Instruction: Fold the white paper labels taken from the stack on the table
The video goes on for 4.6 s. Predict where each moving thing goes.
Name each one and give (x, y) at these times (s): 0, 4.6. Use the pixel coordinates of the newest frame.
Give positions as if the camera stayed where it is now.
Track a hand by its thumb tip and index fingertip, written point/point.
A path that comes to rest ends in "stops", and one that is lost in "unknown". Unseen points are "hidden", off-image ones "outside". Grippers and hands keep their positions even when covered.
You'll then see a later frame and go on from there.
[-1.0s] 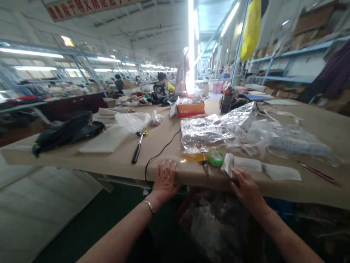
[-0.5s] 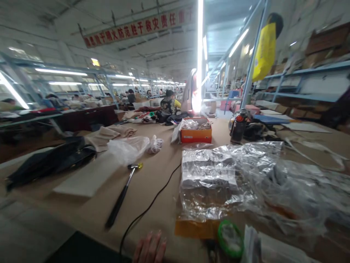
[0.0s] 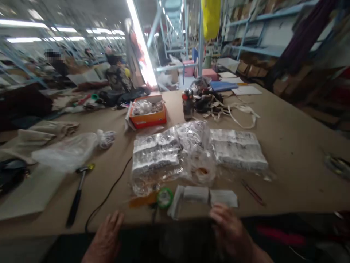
dark water bottle with red latch: (188, 105) outside

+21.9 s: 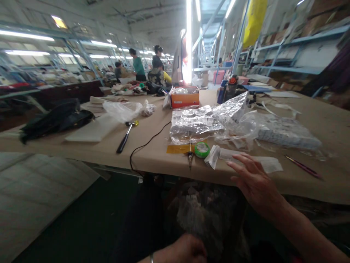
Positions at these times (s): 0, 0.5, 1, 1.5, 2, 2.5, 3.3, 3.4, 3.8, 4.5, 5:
small bunch of white paper labels: hidden hidden hidden (211, 162) (199, 176) (201, 187) (206, 187) (206, 188) (209, 194) (194, 198) (190, 198)
left hand: outside (176, 231)/(177, 237) (180, 218)/(180, 227) (196, 198)/(195, 207) (206, 172)/(207, 174) (204, 179)/(206, 185) (210, 181)/(211, 182) (211, 180)/(212, 182) (212, 185)/(214, 187) (198, 190)/(199, 190) (195, 191)/(196, 191)
right hand: (234, 176)/(227, 163) (193, 152)/(194, 143) (204, 170)/(207, 158) (213, 166)/(210, 164) (203, 189)/(201, 183) (219, 167)/(221, 158) (207, 194)/(204, 193) (211, 194)/(209, 185) (258, 175)/(258, 166) (198, 206)/(194, 204) (192, 212)/(189, 202)

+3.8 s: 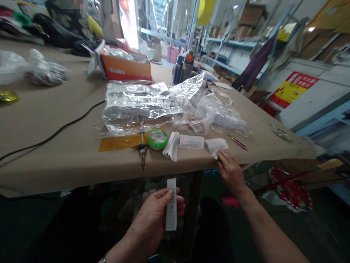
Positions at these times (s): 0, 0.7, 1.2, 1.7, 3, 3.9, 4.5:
small bunch of white paper labels: (171, 205) (150, 223) (143, 227) (139, 261) outside outside outside
left hand: (175, 190)/(177, 192) (155, 210)/(156, 208) (151, 211)/(152, 211) (151, 238)/(152, 257) outside outside outside
right hand: (217, 162)/(217, 153) (157, 232)/(151, 232) (148, 249)/(141, 237) (149, 232)/(146, 211) outside/(133, 261) outside outside

